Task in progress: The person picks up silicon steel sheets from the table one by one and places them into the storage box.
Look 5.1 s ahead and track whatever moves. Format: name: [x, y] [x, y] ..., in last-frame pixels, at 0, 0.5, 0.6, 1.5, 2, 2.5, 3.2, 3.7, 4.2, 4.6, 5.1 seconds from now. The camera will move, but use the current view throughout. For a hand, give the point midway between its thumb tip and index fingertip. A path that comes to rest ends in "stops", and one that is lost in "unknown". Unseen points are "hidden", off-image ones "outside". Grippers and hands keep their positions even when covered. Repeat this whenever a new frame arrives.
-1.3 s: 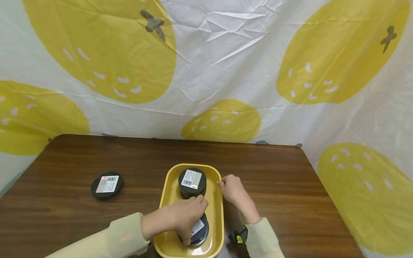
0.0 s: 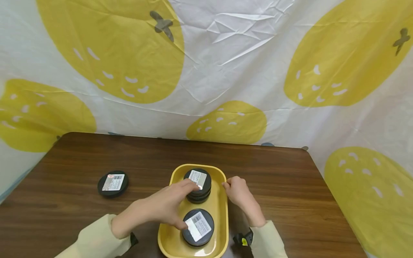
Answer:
black round steel sheet with label: [113, 183] [113, 183] [113, 183] [113, 183] [113, 183] [114, 182] [115, 182] [115, 184] [125, 180] [136, 180] [150, 181]
left hand: [192, 202] [166, 184] [161, 182] [131, 176] [122, 176] [120, 179] [120, 179] [121, 180] [129, 176] [140, 175] [154, 178]

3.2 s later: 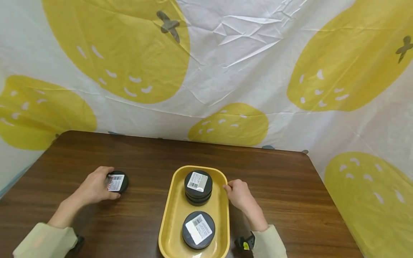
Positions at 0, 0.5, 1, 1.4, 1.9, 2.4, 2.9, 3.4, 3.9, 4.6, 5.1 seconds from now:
black round steel sheet with label: [115, 182] [116, 184] [125, 181] [137, 180] [152, 183] [170, 188] [188, 199] [200, 207] [206, 214] [202, 221] [200, 224]
left hand: [121, 179] [121, 180] [129, 176] [141, 176] [155, 179] [173, 184] [188, 194] [200, 202] [205, 208] [203, 214] [202, 217]

